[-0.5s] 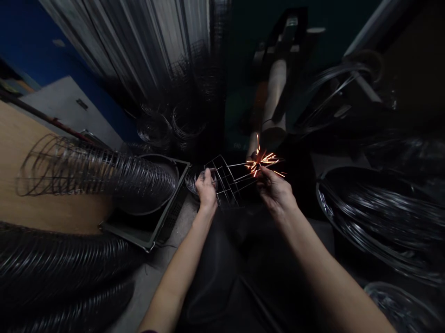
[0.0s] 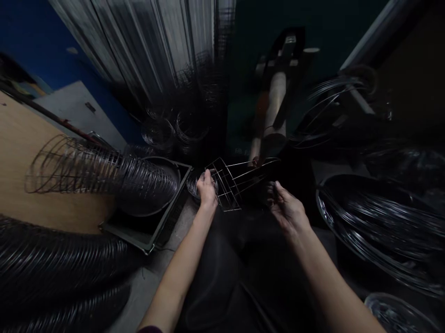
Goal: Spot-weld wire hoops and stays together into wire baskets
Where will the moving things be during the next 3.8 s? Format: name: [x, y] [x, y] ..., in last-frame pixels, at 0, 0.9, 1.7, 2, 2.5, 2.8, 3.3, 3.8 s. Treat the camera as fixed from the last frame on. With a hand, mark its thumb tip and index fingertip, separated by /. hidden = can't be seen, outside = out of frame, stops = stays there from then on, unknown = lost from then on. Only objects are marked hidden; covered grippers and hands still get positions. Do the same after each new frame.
wire basket with tall hoop handles: [225, 185] [240, 203] [234, 202] [231, 196] [225, 192] stops
short wire stay: hidden hidden hidden hidden [275, 187] [263, 176] [262, 172] [262, 171]
left hand: [209, 167]/[215, 171] [221, 211]/[225, 207] [219, 190]/[220, 201] [216, 188]/[216, 198] [210, 187]/[213, 197] [207, 183]/[210, 195] [208, 179]/[211, 190] [208, 177]/[211, 187]
right hand: [273, 180]/[275, 184] [257, 198]/[255, 201] unknown

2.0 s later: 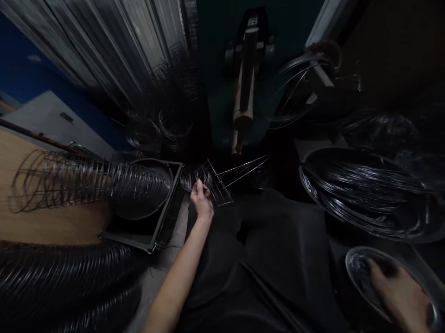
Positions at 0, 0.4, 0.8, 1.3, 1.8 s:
wire basket with tall hoop handles: [216, 184] [210, 181] stops
short wire stay: hidden [254, 169] [241, 160] [240, 157] [240, 156]
left hand: [200, 179]/[203, 188] [194, 179]/[199, 188] [191, 176]/[197, 187] [192, 172]/[197, 182] [192, 170]/[197, 179]
right hand: [358, 245]/[368, 254] [253, 169]/[255, 171] [240, 162]/[246, 165] [239, 158]/[245, 161] [239, 156]/[245, 158]

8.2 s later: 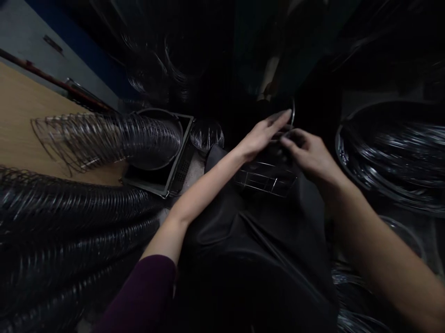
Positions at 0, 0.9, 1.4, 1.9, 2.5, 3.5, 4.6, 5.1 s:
round wire basket frame: [264, 179] [260, 142] [260, 122] [257, 119] [256, 116] [264, 170] [282, 175] [282, 175]
U-shaped wire hoop: [289, 125] [275, 105] [274, 92] [273, 86] [272, 80] [278, 133] [296, 131] [296, 131]
U-shaped wire hoop: hidden hidden hidden hidden hidden hidden outside [337, 118]
left hand: [284, 123]/[288, 115] [251, 150]/[250, 123] [254, 132]/[252, 105] [253, 127]/[251, 99] [254, 125]/[252, 96] [246, 170]/[246, 153] [424, 173]/[423, 167] [329, 122]/[336, 130]
right hand: [273, 140]/[276, 142] [272, 94]/[273, 98] [270, 66]/[276, 76] [267, 63]/[271, 70] [266, 64]/[277, 72] outside outside [307, 146]/[306, 145]

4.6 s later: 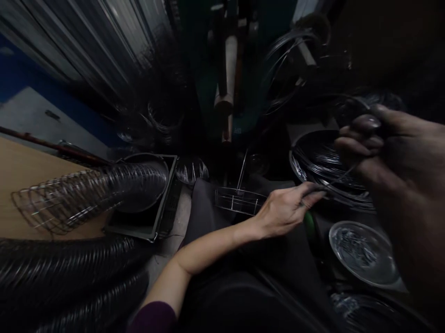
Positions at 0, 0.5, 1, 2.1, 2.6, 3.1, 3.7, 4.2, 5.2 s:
round wire basket frame: [241, 201] [241, 201] [237, 197] [214, 154] [212, 156] [210, 153] [216, 164] [234, 205] [239, 204]
U-shaped wire hoop: [242, 171] [242, 171] [238, 171] [213, 131] [212, 134] [209, 134] [218, 136] [216, 172] [237, 173]
U-shaped wire hoop: [344, 153] [271, 155] [250, 165] [231, 134] [226, 135] [229, 137] [232, 138] [227, 179] [240, 174]
left hand: [321, 190]/[326, 184] [266, 159]/[276, 162] [227, 204]/[223, 184] [211, 164]/[207, 142] [211, 165]/[207, 144] [209, 163]/[206, 142] [212, 175]/[211, 153] [209, 188]/[205, 163] [253, 172]/[249, 174]
right hand: [363, 108]/[370, 124] [258, 176]/[260, 174] [243, 165]/[246, 169] [219, 122]/[228, 124] [218, 121]/[227, 125] unknown

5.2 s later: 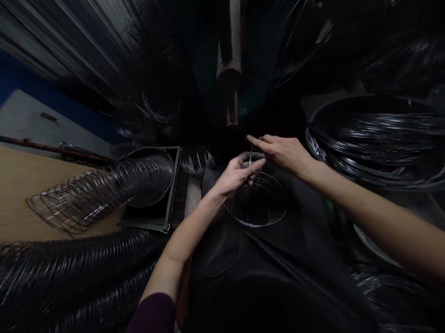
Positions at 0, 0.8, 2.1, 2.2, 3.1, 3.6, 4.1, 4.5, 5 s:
round wire basket frame: [256, 198] [253, 201] [234, 144] [233, 142] [236, 141] [232, 144] [230, 143] [230, 144] [236, 148]
U-shaped wire hoop: [250, 162] [269, 161] [238, 117] [237, 116] [239, 114] [229, 109] [230, 112] [232, 114] [237, 117]
U-shaped wire hoop: [252, 162] [274, 160] [247, 111] [246, 110] [246, 117] [240, 116] [238, 116] [241, 115] [245, 116]
left hand: [270, 159]/[264, 161] [249, 204]/[249, 183] [230, 146]/[223, 129] [229, 143]/[222, 126] [226, 141]/[222, 124] [220, 144]/[214, 129] [218, 142]/[212, 127] [217, 141]/[210, 127] [219, 154]/[217, 136]
right hand: [265, 150]/[249, 136] [254, 182]/[257, 185] [228, 104]/[240, 104] [228, 102]/[241, 102] [228, 99]/[240, 102] [227, 99]/[240, 101] [221, 101]/[237, 100] [225, 102]/[234, 100] unknown

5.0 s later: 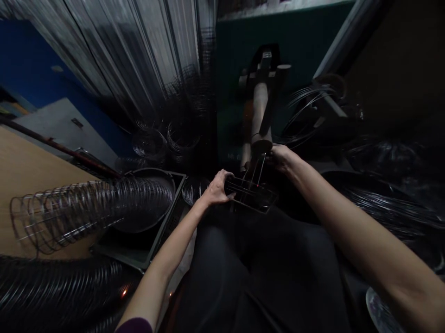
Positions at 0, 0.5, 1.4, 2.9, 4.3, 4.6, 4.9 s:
round wire basket frame: [250, 194] [270, 220] [267, 328] [268, 306] [271, 307] [263, 305] [258, 282]
U-shaped wire hoop: [255, 167] [262, 198] [264, 236] [253, 209] [261, 230] [255, 201] [250, 193]
U-shaped wire hoop: [262, 168] [264, 201] [266, 236] [255, 209] [263, 231] [257, 201] [252, 193]
left hand: [233, 196]/[234, 178] [258, 199]/[261, 207] [258, 215]/[256, 216] [240, 195]/[244, 190] [261, 205]/[260, 204] [247, 182]/[250, 180] [242, 177]/[242, 175]

